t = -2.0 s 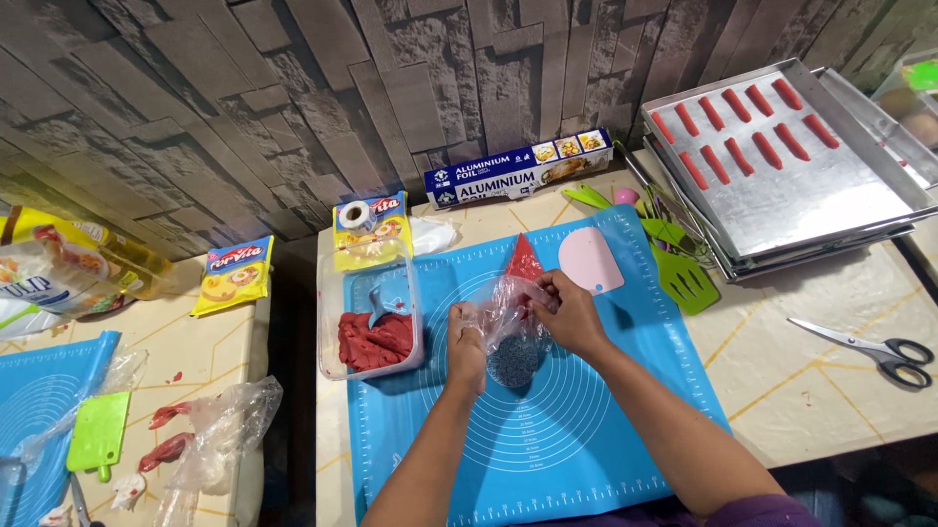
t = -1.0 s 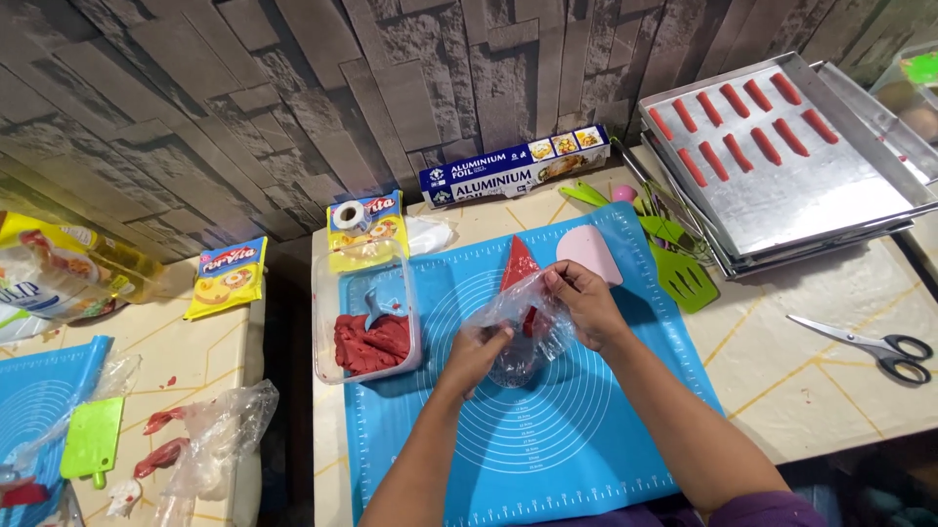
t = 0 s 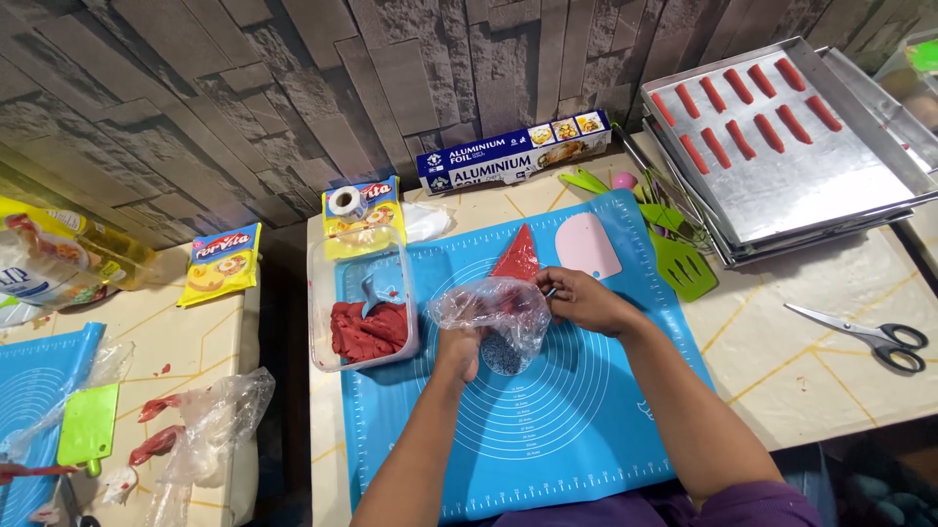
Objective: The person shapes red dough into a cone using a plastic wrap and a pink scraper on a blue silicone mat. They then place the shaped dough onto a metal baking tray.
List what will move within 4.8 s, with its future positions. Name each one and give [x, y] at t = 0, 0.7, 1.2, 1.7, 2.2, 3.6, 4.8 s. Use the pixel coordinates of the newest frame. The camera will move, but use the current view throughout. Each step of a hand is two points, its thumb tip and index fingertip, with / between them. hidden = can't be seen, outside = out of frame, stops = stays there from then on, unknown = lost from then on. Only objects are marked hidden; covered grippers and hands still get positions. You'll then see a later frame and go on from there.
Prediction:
left hand: [477, 300]/[480, 290] [486, 304]/[490, 303] [494, 295]/[497, 288] [488, 343]/[501, 305] [492, 301]/[493, 291] [504, 302]/[508, 292] [464, 294]/[467, 282]
right hand: [544, 306]/[526, 289] [540, 283]/[539, 290] [534, 285]/[524, 286] [529, 308]/[520, 296] [527, 300]/[522, 284] [517, 312]/[513, 296] [531, 284]/[531, 287]

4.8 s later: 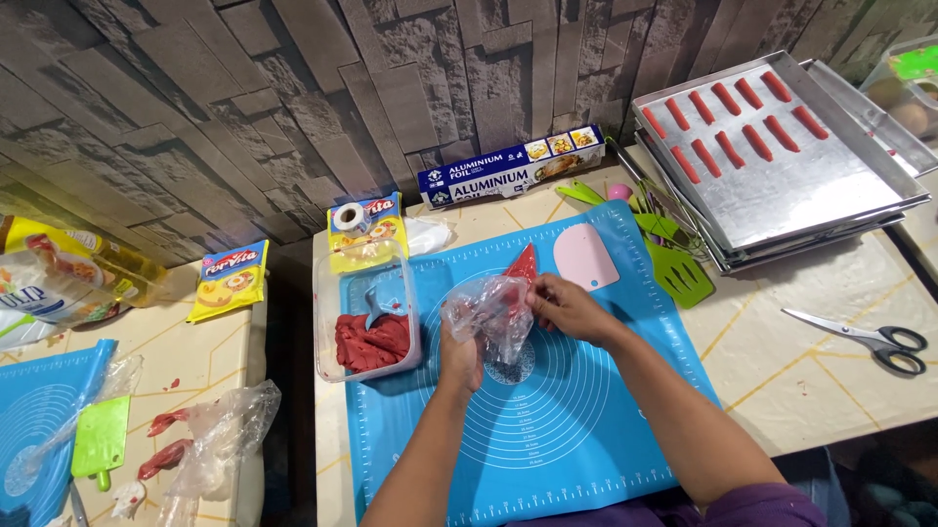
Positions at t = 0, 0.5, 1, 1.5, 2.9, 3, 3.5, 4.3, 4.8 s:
left hand: [464, 306]/[467, 294] [494, 305]/[488, 291] [478, 309]/[469, 286] [459, 293]/[460, 293] [485, 309]/[478, 291] [487, 307]/[478, 289] [490, 314]/[484, 314] [500, 308]/[503, 308] [453, 303]/[450, 290]
right hand: [529, 295]/[529, 298] [517, 302]/[508, 296] [517, 302]/[515, 297] [542, 275]/[540, 277] [529, 278]/[522, 280] [516, 291]/[511, 292] [535, 284]/[529, 288] [523, 294]/[515, 297] [549, 274]/[537, 275]

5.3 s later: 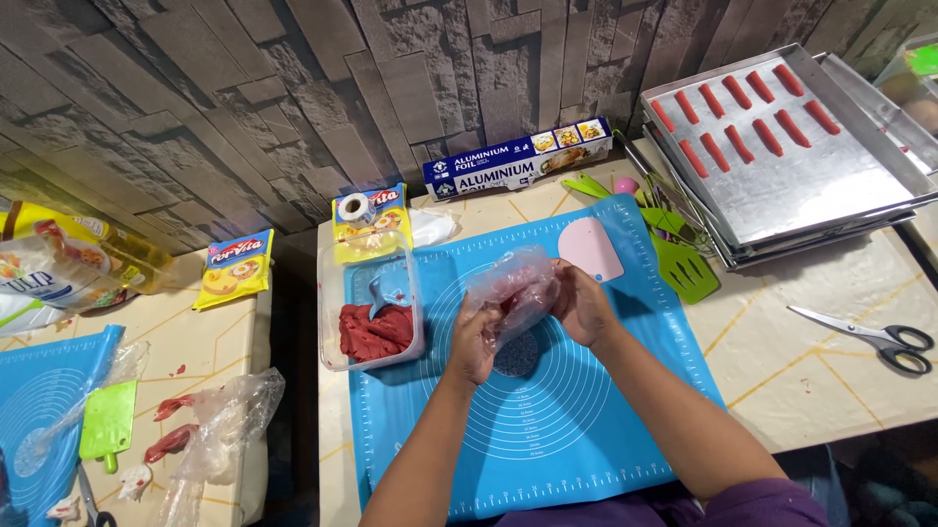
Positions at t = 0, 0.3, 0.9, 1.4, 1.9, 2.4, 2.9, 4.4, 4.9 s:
clear plastic piping bag with red dough: [514, 290] [513, 296] [520, 298] [514, 305] [506, 307] [518, 301] [513, 309] [484, 300] [483, 302]
left hand: [500, 307]/[492, 283] [481, 295]/[492, 298] [489, 344]/[499, 283] [493, 330]/[500, 308] [508, 326]/[501, 300] [510, 323]/[501, 306] [523, 315]/[503, 298] [489, 324]/[480, 291] [496, 310]/[491, 289]
right hand: [557, 269]/[544, 268] [550, 278]/[543, 276] [550, 286]/[532, 269] [523, 304]/[520, 292] [522, 327]/[507, 293] [537, 272]/[533, 264] [522, 292]/[518, 283] [533, 285]/[535, 319] [503, 310]/[501, 302]

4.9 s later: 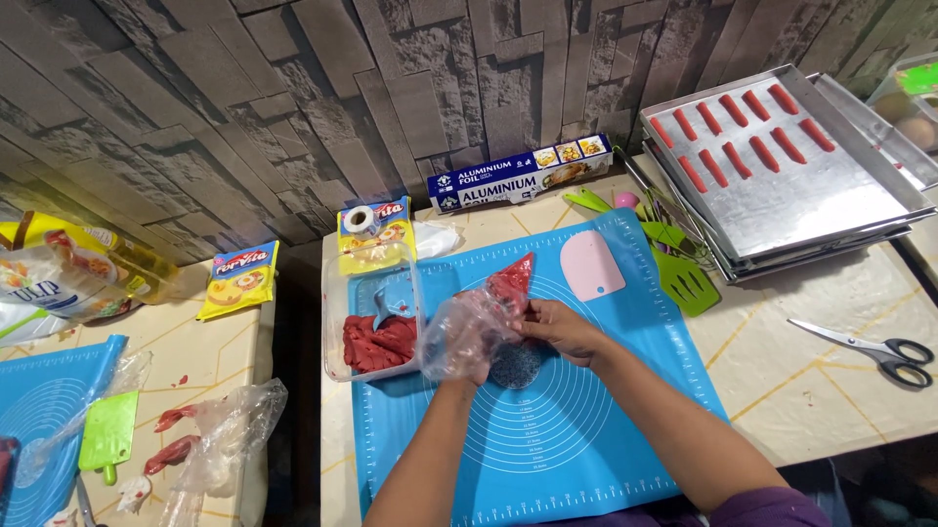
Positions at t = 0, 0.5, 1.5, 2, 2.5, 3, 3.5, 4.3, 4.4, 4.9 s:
clear plastic piping bag with red dough: [485, 315] [499, 309] [505, 275] [497, 204] [502, 239] [499, 227] [500, 232] [475, 248] stops
left hand: [497, 323]/[492, 302] [482, 311]/[484, 296] [474, 297]/[471, 281] [452, 232]/[450, 232] [495, 243]/[469, 218] [471, 235]/[461, 239] [509, 255]/[489, 231] [480, 246]/[477, 234] [482, 245]/[478, 233] [466, 270]/[439, 228]
right hand: [505, 323]/[503, 315] [550, 287]/[543, 289] [547, 270]/[546, 260] [537, 212]/[549, 208] [522, 229]/[528, 232] [536, 218]/[536, 217] [539, 225]/[543, 230] [520, 253]/[522, 237] [510, 264]/[512, 246] [516, 246]/[515, 242]

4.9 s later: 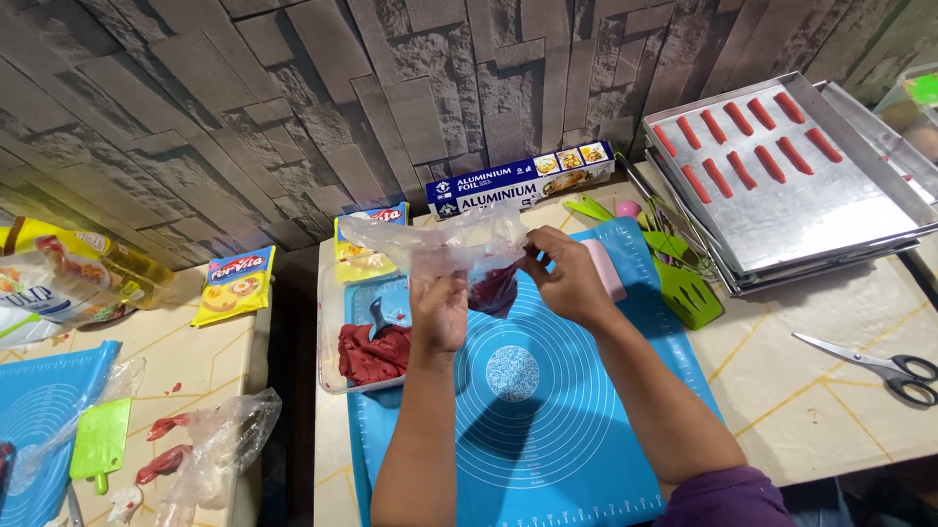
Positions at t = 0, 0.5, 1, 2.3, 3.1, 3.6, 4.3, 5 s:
clear plastic piping bag with red dough: [472, 261] [485, 256] [493, 260] [480, 264] [480, 257] [453, 281] [508, 292] [510, 297]
left hand: [466, 282]/[439, 239] [457, 267]/[448, 238] [483, 285]/[479, 246] [497, 275]/[492, 260] [470, 255]/[478, 250] [485, 269]/[488, 263] [486, 271]/[491, 272] [515, 291]/[518, 276]
right hand: [518, 258]/[517, 254] [516, 253]/[524, 247] [517, 250]/[519, 248] [501, 262]/[502, 257] [506, 245]/[506, 249] [492, 267]/[491, 266] [509, 272]/[487, 279] [513, 318]/[507, 283]

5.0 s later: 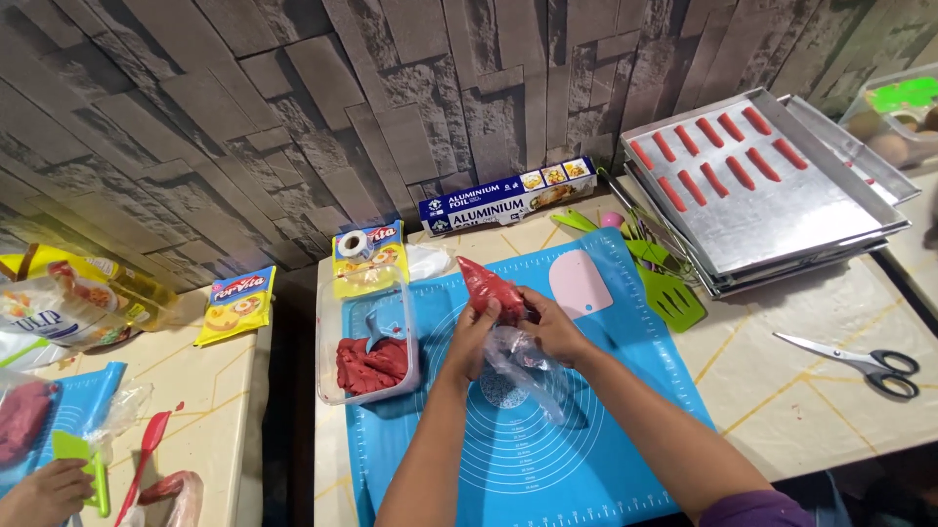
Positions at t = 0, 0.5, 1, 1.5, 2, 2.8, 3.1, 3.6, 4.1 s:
clear plastic piping bag with red dough: [498, 305] [483, 305] [493, 298] [488, 311] [474, 310] [475, 314] [471, 311] [480, 315] [472, 308]
left hand: [501, 298]/[504, 284] [465, 290]/[471, 280] [513, 307]/[487, 274] [469, 295]/[466, 276] [515, 314]/[463, 287] [501, 303]/[480, 291] [499, 304]/[474, 292] [472, 296]/[469, 281] [486, 298]/[469, 285]
right hand: [502, 325]/[496, 292] [533, 319]/[529, 315] [516, 335]/[522, 276] [506, 345]/[511, 331] [509, 337]/[514, 345] [495, 342]/[500, 351] [497, 348]/[500, 353] [487, 341]/[499, 323] [504, 331]/[502, 336]

